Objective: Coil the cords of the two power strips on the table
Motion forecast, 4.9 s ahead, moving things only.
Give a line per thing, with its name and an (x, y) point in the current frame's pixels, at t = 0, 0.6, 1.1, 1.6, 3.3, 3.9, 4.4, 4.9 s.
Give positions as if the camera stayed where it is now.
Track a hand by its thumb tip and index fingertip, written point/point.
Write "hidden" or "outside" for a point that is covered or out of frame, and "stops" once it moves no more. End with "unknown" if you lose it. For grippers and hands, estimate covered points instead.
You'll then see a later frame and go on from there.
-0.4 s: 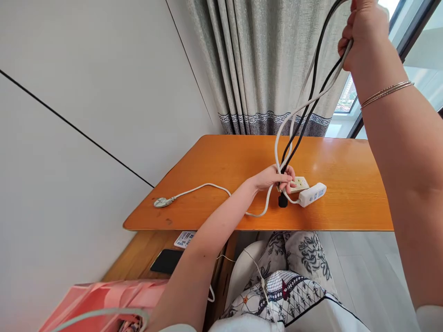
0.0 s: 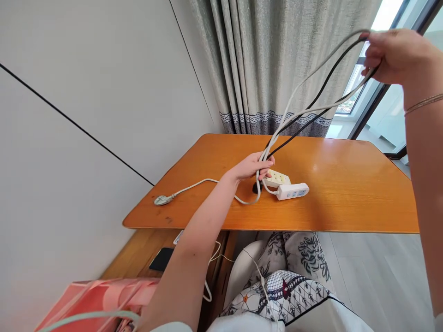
cream power strip with black cord: (277, 179) (278, 176) (277, 178) (277, 176) (285, 180) (290, 176) (292, 178) (292, 181)
left hand: (277, 165)/(272, 165) (273, 169)/(268, 169) (269, 172)/(266, 170) (264, 170)/(263, 169) (260, 143)/(279, 165) (291, 167)/(287, 167) (296, 171)/(287, 173) (293, 175)/(289, 177)
right hand: (367, 32)/(367, 47) (348, 87)/(358, 94) (366, 61)/(369, 76) unknown

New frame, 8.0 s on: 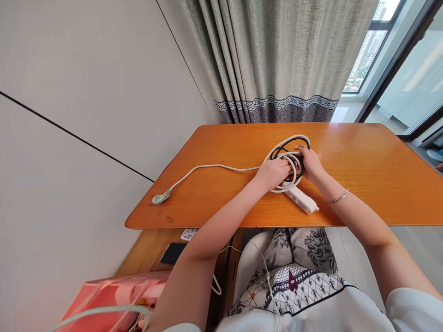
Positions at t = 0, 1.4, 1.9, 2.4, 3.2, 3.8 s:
cream power strip with black cord: hidden (308, 170) (308, 171) (308, 172) (294, 172) (292, 172)
white and blue power strip with white cord: (301, 198) (302, 194) (308, 190) (307, 189) (304, 186) (299, 189)
left hand: (288, 169)/(287, 173) (290, 171)/(300, 161) (291, 172)/(304, 157) (287, 165)/(290, 165) (297, 181)/(297, 169) (292, 182)/(288, 181)

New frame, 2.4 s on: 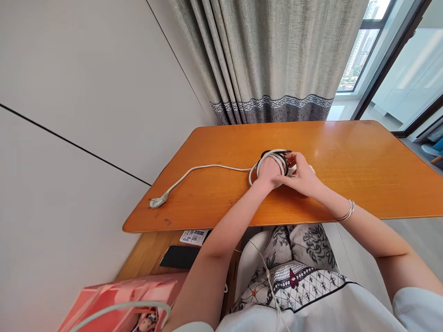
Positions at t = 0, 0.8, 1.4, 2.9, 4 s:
cream power strip with black cord: (305, 171) (291, 171) (288, 171) (292, 177) (326, 130)
white and blue power strip with white cord: (304, 187) (301, 185) (296, 187) (284, 189) (314, 152)
left hand: (284, 165)/(287, 164) (294, 179)/(293, 168) (289, 181)/(285, 180) (281, 146)/(280, 127) (247, 167)/(243, 172)
right hand: (278, 172)/(287, 159) (294, 159)/(290, 153) (292, 158)/(287, 154) (298, 126)/(287, 138) (418, 78)/(400, 84)

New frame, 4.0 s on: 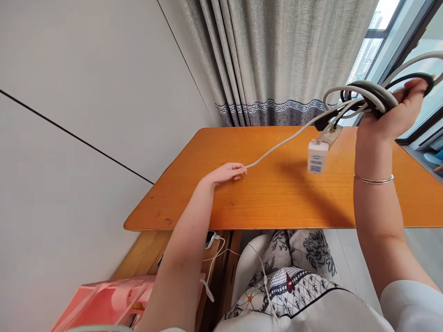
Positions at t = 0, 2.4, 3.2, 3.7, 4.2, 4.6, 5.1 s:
cream power strip with black cord: (330, 136) (219, 175) (219, 173) (199, 170) (192, 171) stops
white and blue power strip with white cord: (317, 157) (207, 181) (202, 179) (184, 175) (172, 175) stops
left hand: (250, 169)/(246, 174) (224, 155)/(221, 154) (251, 168)/(255, 162) (223, 162)/(232, 158) (248, 160)/(254, 150) (280, 169)/(283, 160) (282, 178)/(287, 167)
right hand: (423, 87)/(405, 93) (206, 193)/(213, 182) (274, 173)/(272, 168) (280, 173)/(277, 171) (280, 172)/(277, 170) (282, 173)/(280, 168) (283, 173)/(281, 172)

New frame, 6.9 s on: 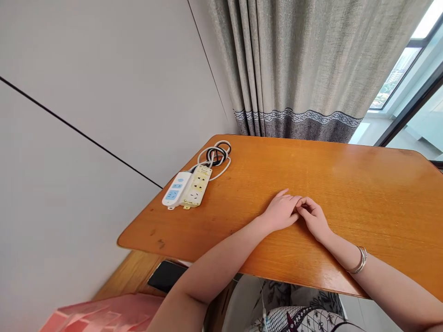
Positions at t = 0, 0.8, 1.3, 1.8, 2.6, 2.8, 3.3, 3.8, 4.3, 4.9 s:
cream power strip with black cord: (197, 186) (197, 186) (197, 186) (221, 187) (263, 188) (263, 188) (259, 194) (257, 197) (259, 195) (257, 189)
white and blue power strip with white cord: (176, 189) (176, 189) (176, 189) (209, 181) (264, 166) (264, 167) (263, 168) (259, 170) stops
left hand: (297, 212)/(301, 207) (301, 204)/(303, 200) unknown
right hand: (297, 208)/(297, 208) (301, 201)/(301, 202) (302, 201)/(301, 202) (300, 200)/(299, 200) (308, 188)/(322, 172) (310, 188)/(320, 174) (315, 191)/(316, 177) (309, 193)/(312, 182) (315, 194)/(320, 184) (313, 193)/(317, 183)

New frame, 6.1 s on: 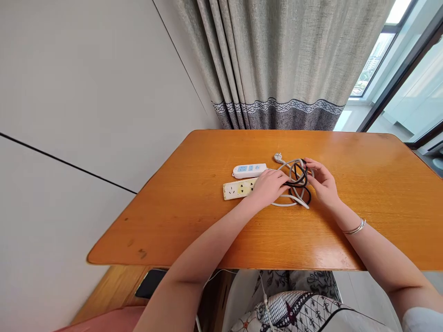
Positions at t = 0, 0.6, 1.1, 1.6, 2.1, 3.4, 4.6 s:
cream power strip with black cord: (244, 188) (218, 182) (216, 182) (221, 181) (238, 177) (233, 173) (244, 184)
white and blue power strip with white cord: (249, 171) (261, 168) (261, 168) (258, 169) (247, 166) stops
left hand: (288, 186)/(289, 182) (254, 161)/(256, 157) (255, 159)/(255, 159) unknown
right hand: (306, 175)/(306, 167) (328, 164)/(332, 164) (326, 166)/(332, 161) (309, 167)/(307, 160) (292, 145)/(291, 148) (333, 142)/(326, 142) (306, 141)/(301, 138)

